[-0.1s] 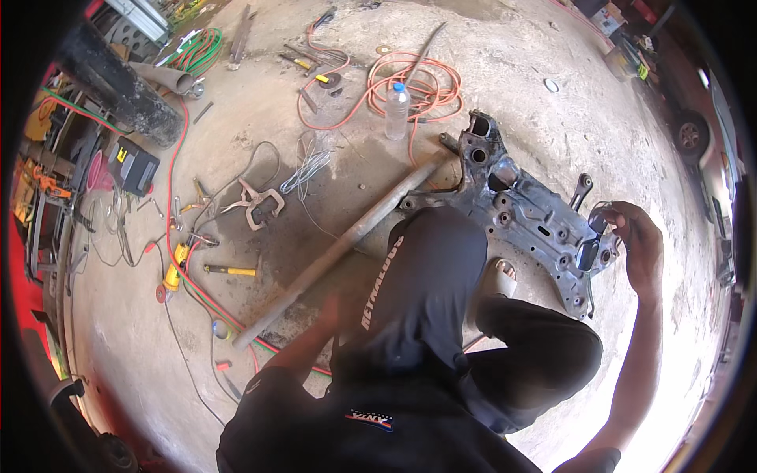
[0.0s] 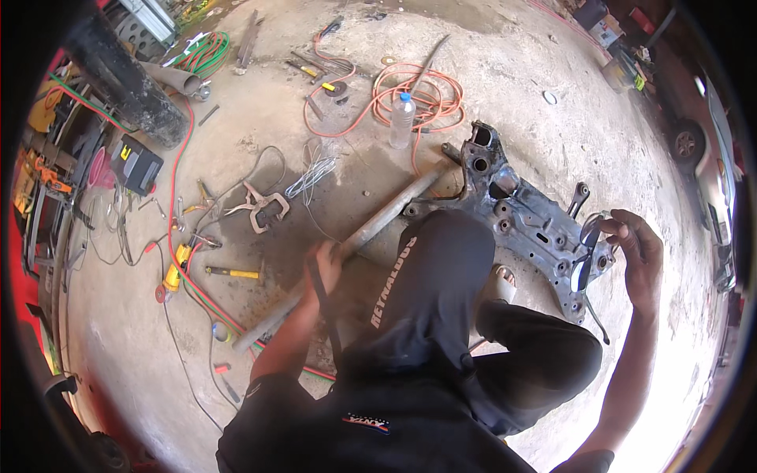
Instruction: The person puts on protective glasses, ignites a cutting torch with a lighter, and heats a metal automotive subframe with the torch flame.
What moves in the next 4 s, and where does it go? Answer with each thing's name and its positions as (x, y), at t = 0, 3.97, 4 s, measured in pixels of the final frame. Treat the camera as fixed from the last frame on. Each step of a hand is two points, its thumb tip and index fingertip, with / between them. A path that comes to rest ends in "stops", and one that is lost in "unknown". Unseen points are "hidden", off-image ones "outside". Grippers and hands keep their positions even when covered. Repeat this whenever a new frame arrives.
right hand: (620, 223)/(610, 211) (454, 441)/(450, 453) (449, 440)/(446, 452)

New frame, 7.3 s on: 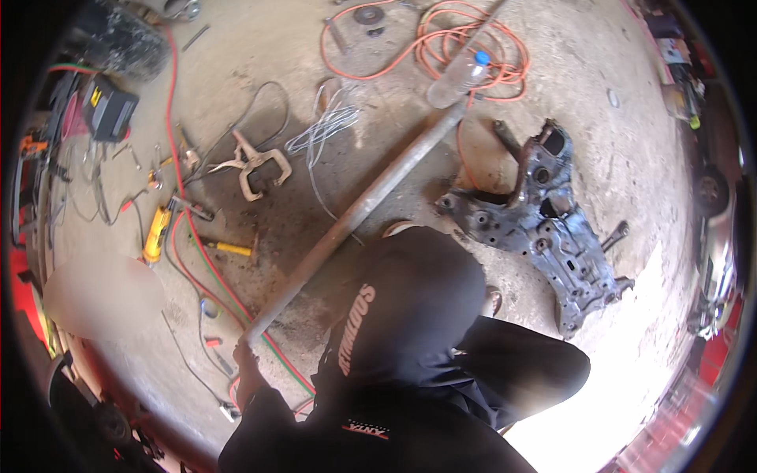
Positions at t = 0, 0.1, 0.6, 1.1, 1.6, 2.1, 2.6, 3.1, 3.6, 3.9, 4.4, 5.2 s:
brass cutting torch: hidden hidden hidden hidden (611, 402) (572, 318) (600, 320) (565, 320) (566, 313) (564, 312) (575, 309) (553, 295)
yellow lighter: hidden hidden hidden hidden hidden hidden (557, 93) (532, 167) (542, 166) (544, 167) (578, 260) (553, 262)
left hand: (240, 336)/(247, 343) (245, 335)/(251, 340) (279, 348)/(279, 349) (238, 287)/(230, 291) (266, 349)/(272, 346) (275, 336)/(270, 340) (585, 118)/(557, 75) (539, 152)/(538, 167) (549, 145)/(547, 168) (550, 146)/(546, 172) (592, 276)/(578, 269) (562, 279)/(552, 277)
right hand: (462, 383)/(464, 386) (469, 390)/(470, 395) (511, 412)/(509, 418) (499, 427)/(499, 429) (573, 422)/(566, 416) (567, 410)/(553, 357) (582, 367)/(577, 330) (524, 366)/(528, 324) (522, 362)/(526, 322) (526, 359)/(529, 322) (570, 361)/(575, 319) (534, 344)/(543, 308)

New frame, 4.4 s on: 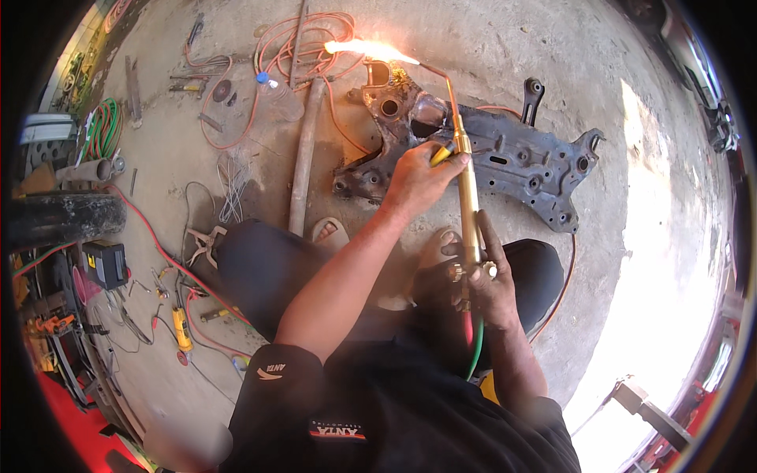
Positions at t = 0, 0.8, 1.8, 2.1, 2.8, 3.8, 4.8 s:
brass cutting torch: (468, 203) (426, 206) (433, 202) stops
yellow lighter: (441, 155) (416, 175) (418, 172) (418, 174) (418, 176) (429, 179) (425, 180)
left hand: (466, 159)/(456, 162) (435, 185)/(430, 188) (437, 175)/(428, 180) (437, 175)/(430, 176) (437, 178)/(429, 176) (439, 182)/(425, 169) (441, 183)/(426, 170)
right hand: (470, 265)/(480, 214) (409, 267)/(423, 225) (457, 232)/(438, 231) stops

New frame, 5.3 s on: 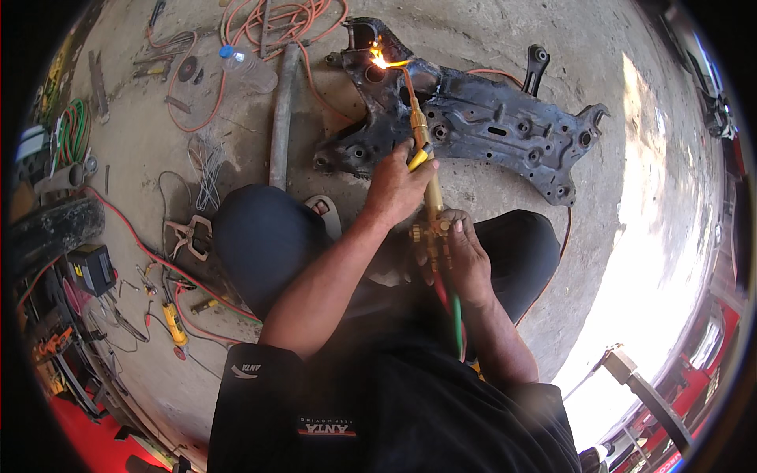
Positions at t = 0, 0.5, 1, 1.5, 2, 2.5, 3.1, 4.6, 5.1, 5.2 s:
brass cutting torch: (432, 189) (431, 189) (431, 189) (432, 189) (431, 190) (430, 190) (428, 190) (445, 220) (429, 193) (438, 179)
yellow lighter: (418, 158) (417, 158) (417, 158) (417, 158) (416, 158) (415, 157) (413, 156) (404, 189) (296, 256) (288, 261)
left hand: (431, 160)/(421, 151) (431, 161)/(422, 153) (433, 161)/(423, 153) (431, 161)/(421, 152) (433, 161)/(423, 152) (431, 159)/(422, 155) (429, 158)/(420, 149) (419, 218)/(398, 165) (265, 271)/(262, 273) (269, 267)/(265, 268)
right hand: (459, 219)/(434, 214) (458, 218)/(432, 213) (459, 218)/(434, 215) (459, 217)/(434, 216) (459, 218)/(432, 214) (459, 218)/(431, 213) (457, 217)/(430, 214) (478, 235)/(453, 230) (469, 238)/(443, 228) (480, 230)/(459, 219)

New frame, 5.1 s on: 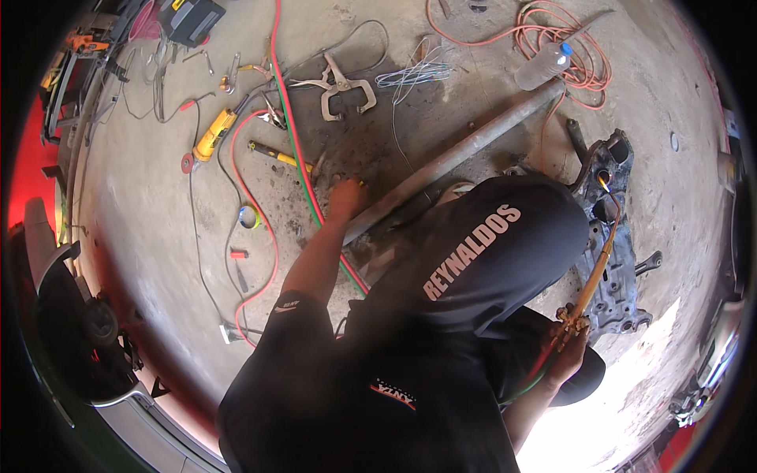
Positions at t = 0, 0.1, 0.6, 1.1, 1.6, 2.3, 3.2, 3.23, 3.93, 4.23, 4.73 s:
yellow lighter: (485, 226) (458, 218) (366, 191) stops
left hand: (367, 187)/(358, 185) (371, 187)/(362, 184) (324, 160)/(316, 156) (334, 168)/(331, 150) (378, 159)/(372, 143) (361, 171)/(357, 164) (376, 214)/(369, 203) (372, 214)/(365, 203) (312, 225)/(304, 219) (325, 217)/(321, 211) (266, 261)/(247, 263)

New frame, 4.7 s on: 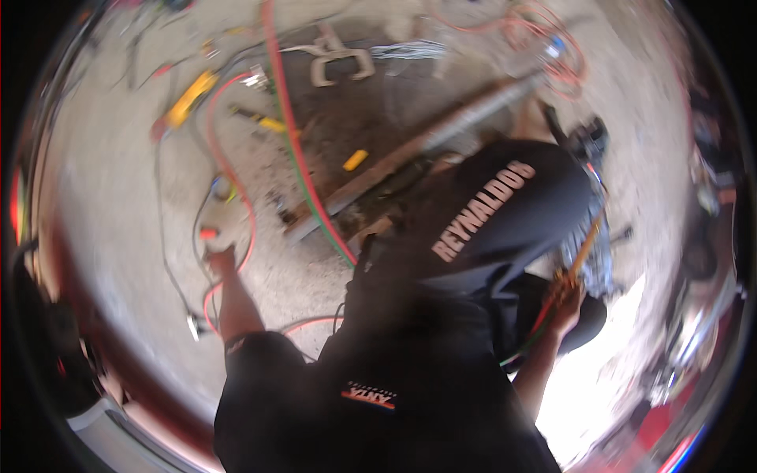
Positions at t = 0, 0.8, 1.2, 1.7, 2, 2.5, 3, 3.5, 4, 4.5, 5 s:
brass cutting torch: (584, 251) (580, 244) (597, 252) (613, 249) (612, 246) (612, 249) (610, 246) stops
small dark-handled metal tool: hidden hidden outside (610, 168) (606, 184) (603, 180) (605, 183) (598, 179) (605, 182) (593, 173) (588, 176)
left hand: (235, 243)/(213, 247) (217, 243)/(213, 249) (336, 4)/outside (596, 160)/(587, 145) (587, 180)/(580, 168) (578, 173)/(577, 162) (579, 178)/(580, 166) (572, 175)/(573, 163) (578, 176)/(580, 164) (570, 165)/(565, 153) (569, 163)/(558, 151)
right hand: (579, 284)/(569, 277) (573, 274)/(562, 268) (588, 281)/(579, 276) (601, 283)/(594, 278) stops

